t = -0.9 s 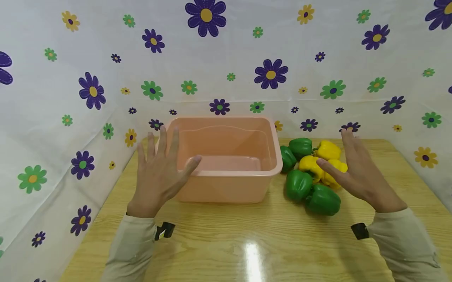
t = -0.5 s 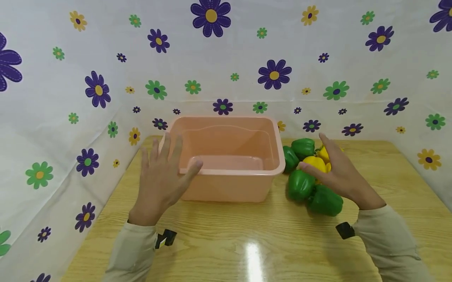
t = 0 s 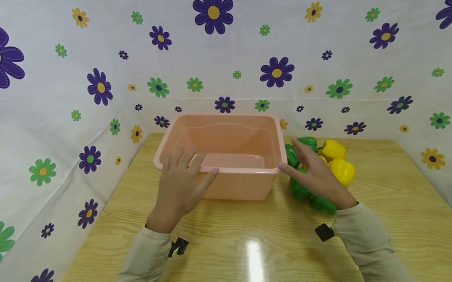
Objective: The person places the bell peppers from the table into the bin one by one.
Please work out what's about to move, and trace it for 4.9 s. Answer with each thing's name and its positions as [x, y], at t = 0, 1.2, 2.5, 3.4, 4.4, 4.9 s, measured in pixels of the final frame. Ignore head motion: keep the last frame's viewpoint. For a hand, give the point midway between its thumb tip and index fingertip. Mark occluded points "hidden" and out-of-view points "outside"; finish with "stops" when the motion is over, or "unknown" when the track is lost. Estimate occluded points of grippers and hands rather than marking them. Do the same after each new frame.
left hand: [205, 160] [201, 154] [199, 153] stops

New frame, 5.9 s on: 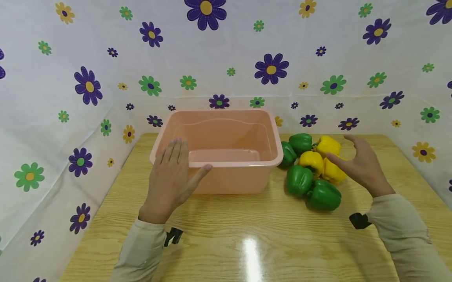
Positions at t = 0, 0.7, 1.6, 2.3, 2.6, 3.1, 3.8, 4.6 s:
yellow bell pepper: [335, 170] [335, 170] [337, 166] [335, 167] [337, 169] [342, 167] [342, 156] [323, 145]
right hand: [322, 144] [325, 159] [322, 163] [323, 164] [325, 165] [331, 164] [329, 152] [315, 141]

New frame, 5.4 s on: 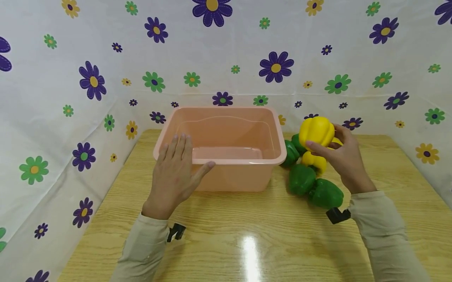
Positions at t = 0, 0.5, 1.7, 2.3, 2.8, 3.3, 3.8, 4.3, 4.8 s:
yellow bell pepper: [316, 133] [311, 131] [302, 125] [299, 124] [295, 125] [291, 127] [289, 128] [288, 129] [235, 155]
right hand: [307, 132] [301, 131] [292, 125] [289, 124] [285, 124] [282, 126] [279, 127] [278, 128] [286, 122]

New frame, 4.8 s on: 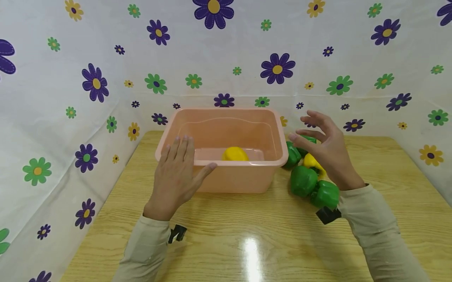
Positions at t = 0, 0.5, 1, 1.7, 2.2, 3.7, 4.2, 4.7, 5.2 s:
right hand: [287, 124] [297, 122] [307, 124] [323, 133] [329, 141] [322, 167] [317, 175] [314, 180] [313, 183]

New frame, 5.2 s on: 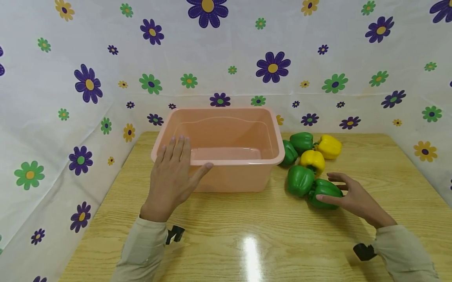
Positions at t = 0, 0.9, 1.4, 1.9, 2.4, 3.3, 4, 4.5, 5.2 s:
green bell pepper: [325, 194] [325, 194] [325, 194] [325, 193] [326, 194] [333, 192] [334, 175] [324, 161] [319, 146]
right hand: [309, 181] [308, 184] [308, 187] [307, 188] [308, 189] [316, 187] [317, 171] [309, 158] [304, 143]

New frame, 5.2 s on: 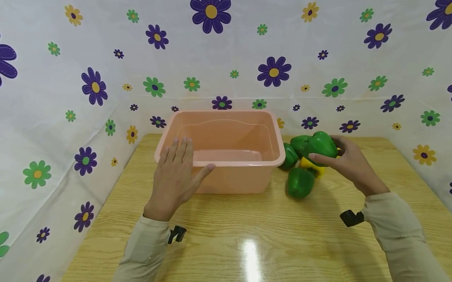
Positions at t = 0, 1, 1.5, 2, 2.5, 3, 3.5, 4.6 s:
green bell pepper: [319, 148] [306, 134] [299, 126] [293, 122] [289, 121] [286, 120] [284, 122] [280, 123]
right hand: [304, 145] [295, 131] [288, 123] [282, 121] [277, 120] [275, 119] [273, 122] [268, 123]

